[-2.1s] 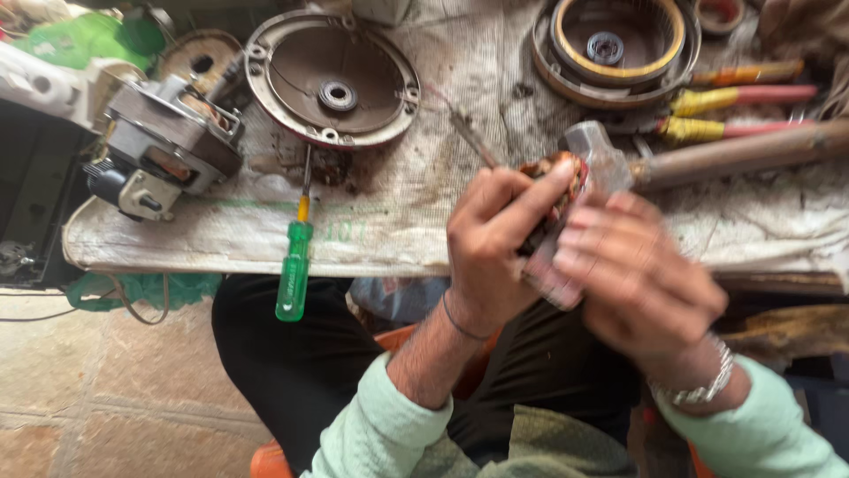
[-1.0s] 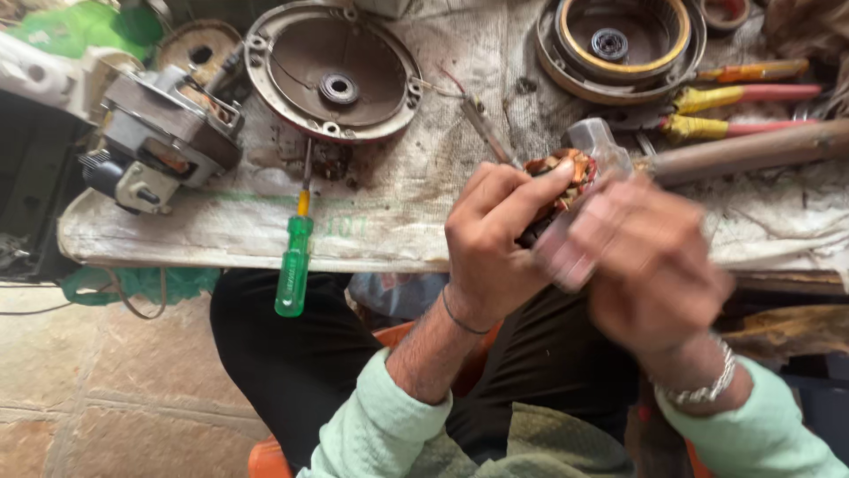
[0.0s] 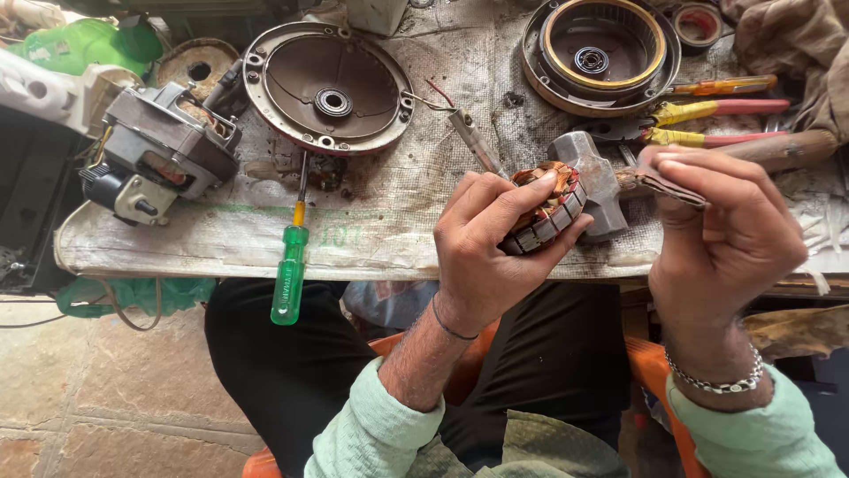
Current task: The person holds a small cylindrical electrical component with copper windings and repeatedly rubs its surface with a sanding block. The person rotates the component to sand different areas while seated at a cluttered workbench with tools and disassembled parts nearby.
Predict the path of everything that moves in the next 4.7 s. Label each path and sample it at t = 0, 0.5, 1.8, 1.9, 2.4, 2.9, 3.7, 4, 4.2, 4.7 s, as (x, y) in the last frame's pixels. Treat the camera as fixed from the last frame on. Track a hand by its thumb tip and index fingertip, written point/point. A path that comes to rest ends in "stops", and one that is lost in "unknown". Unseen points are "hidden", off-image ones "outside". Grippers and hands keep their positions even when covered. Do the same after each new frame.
reddish-brown sanding block: (670, 179) (594, 209) (594, 217) (588, 223) (618, 188) (606, 197) (592, 226) (676, 154) (641, 175) (624, 169)
left hand: (580, 222)/(553, 176) (566, 222)/(540, 165) (579, 237)/(543, 178) (575, 228)/(546, 174) (563, 231)/(543, 183) (559, 230)/(542, 182) (550, 220)/(540, 172) (573, 220)/(542, 180) (572, 225)/(545, 180) (569, 223)/(546, 165)
right hand: (655, 178)/(665, 169) (580, 222)/(601, 202) (551, 247)/(571, 227) (544, 258)/(559, 241) (559, 229)/(575, 207) (567, 234)/(574, 224) (540, 242)/(552, 238) (627, 183)/(631, 168) (594, 212)/(602, 193) (585, 199)/(596, 175)

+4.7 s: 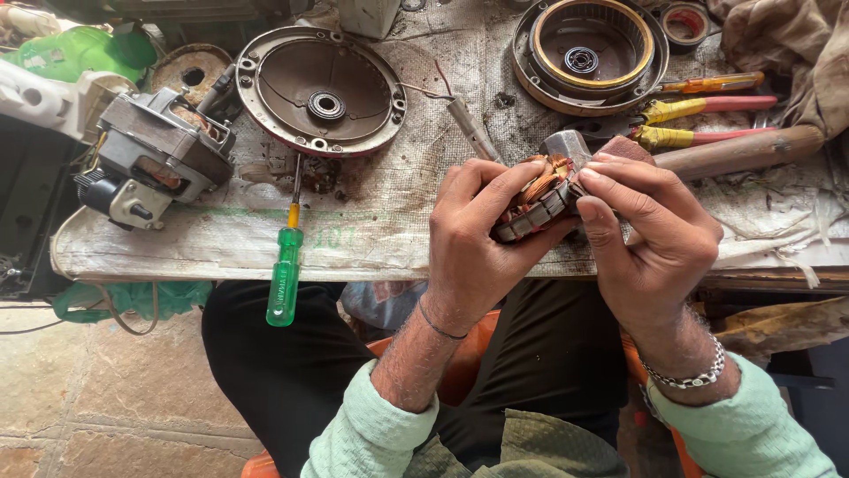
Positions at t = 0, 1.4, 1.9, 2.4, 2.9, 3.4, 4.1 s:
reddish-brown sanding block: (616, 166) (618, 173) (588, 216) (592, 225) (595, 222) (600, 204) (674, 157)
left hand: (563, 221)/(539, 164) (559, 225)/(547, 181) (555, 221)/(541, 176) (549, 223)/(545, 175) (555, 226)/(547, 179) (557, 227)/(551, 178) (574, 211)/(539, 172)
right hand: (578, 196)/(588, 173) (565, 215)/(571, 198) (551, 232)/(551, 230) (526, 247)/(535, 236) (533, 263)/(542, 250) (561, 232)/(566, 224) (796, 146)/(691, 133)

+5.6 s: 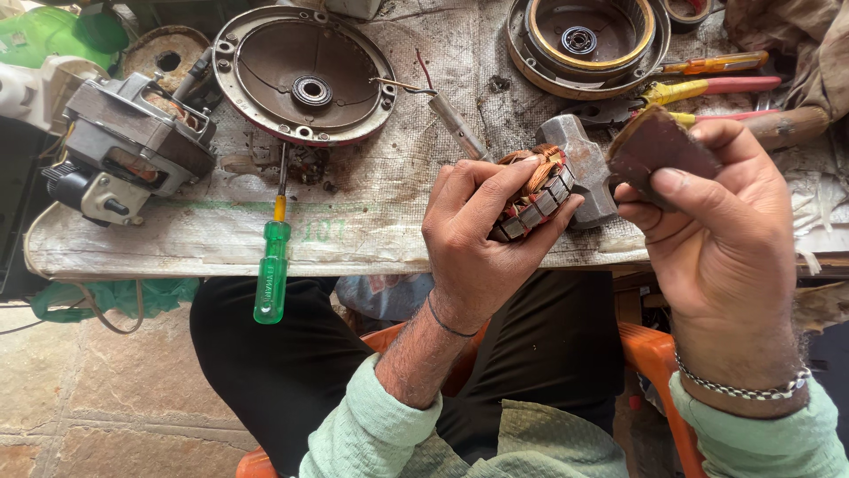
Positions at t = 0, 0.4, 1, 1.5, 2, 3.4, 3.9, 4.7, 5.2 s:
reddish-brown sanding block: (661, 158) (659, 166) (575, 186) (586, 186) (582, 210) (571, 210) (576, 197) (647, 172) (642, 181)
left hand: (571, 202)/(537, 165) (575, 201)/(541, 161) (555, 208)/(537, 157) (555, 204)/(538, 159) (560, 216)/(545, 164) (559, 220)/(540, 169) (555, 216)/(540, 172) (569, 207)/(542, 171) (561, 201)/(518, 158)
right hand: (673, 174)/(693, 129) (643, 174)/(651, 156) (563, 221)/(557, 201) (566, 220)/(549, 212) (553, 231)/(550, 221) (557, 234)/(554, 228) (586, 215)/(558, 218) (629, 176)/(642, 162) (622, 185)/(631, 170)

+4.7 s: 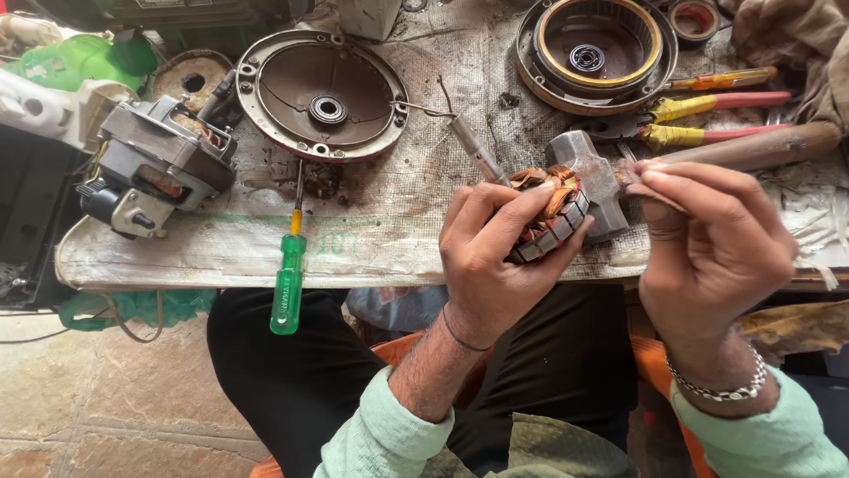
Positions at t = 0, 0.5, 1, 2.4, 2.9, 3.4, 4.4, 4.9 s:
copper-wound motor stator: (547, 214) (527, 206) (526, 205) (527, 204) (514, 210) (515, 206) (535, 209) (533, 211)
reddish-brown sanding block: (657, 186) (652, 195) (622, 203) (616, 223) hidden hidden (650, 173) (582, 210)
left hand: (579, 221)/(552, 185) (571, 214)/(528, 172) (572, 212)/(527, 167) (563, 215)/(528, 174) (559, 216)/(512, 173) (552, 216)/(508, 166) (573, 222)/(533, 169) (557, 229)/(537, 177)
right hand: (639, 189)/(652, 176) (632, 199)/(641, 184) (607, 202)/(617, 187) (608, 231)/(557, 206) (503, 463)/outside (557, 476)/outside (632, 185)/(689, 138) (568, 228)/(565, 226)

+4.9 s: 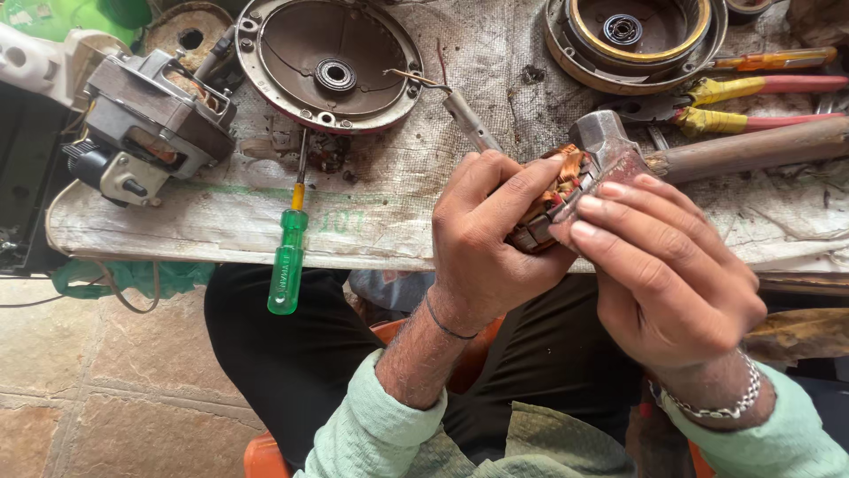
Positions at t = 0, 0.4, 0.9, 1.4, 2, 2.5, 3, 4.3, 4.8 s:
reddish-brown sanding block: (604, 199) (614, 194) (616, 191) (612, 204) (604, 206) (616, 203) (607, 218) (611, 199) (635, 184)
right hand: (586, 217)/(584, 215) (601, 230)/(576, 224) (616, 229)/(583, 225) (605, 222)/(585, 217) (607, 238)/(583, 236) (608, 232)/(583, 234) (613, 226)/(588, 227) (612, 235)/(579, 237) (641, 181)/(628, 189)

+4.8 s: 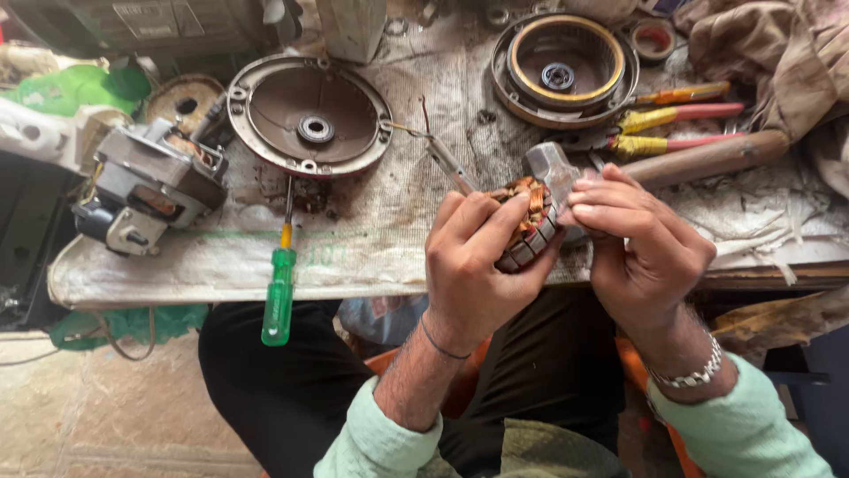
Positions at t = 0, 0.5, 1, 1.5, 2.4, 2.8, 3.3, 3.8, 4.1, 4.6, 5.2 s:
copper-wound motor stator: (525, 223) (524, 220) (510, 207) (515, 224) (512, 223) (513, 223) (514, 221) (517, 221) (520, 221) (525, 226) (527, 229)
reddish-brown sanding block: (586, 202) (644, 191) (668, 175) (650, 180) (625, 177) (625, 179) (626, 174) (647, 187) (655, 185) (568, 248) (564, 239)
left hand: (550, 237)/(530, 194) (567, 242)/(518, 194) (556, 225)/(503, 189) (556, 232)/(510, 200) (558, 230)/(510, 199) (558, 230)/(510, 200) (562, 229)/(513, 197) (561, 226)/(514, 195) (564, 227)/(517, 196) (556, 238)/(523, 203) (541, 252)/(525, 211)
right hand: (592, 199)/(580, 207) (639, 198)/(665, 195) (704, 158)/(715, 140) (657, 186)/(678, 157) (656, 205)/(645, 121) (656, 210)/(643, 124) (648, 211)/(650, 113) (647, 200)/(670, 199) (649, 190)/(668, 184) (570, 252)/(552, 242) (567, 260)/(550, 254)

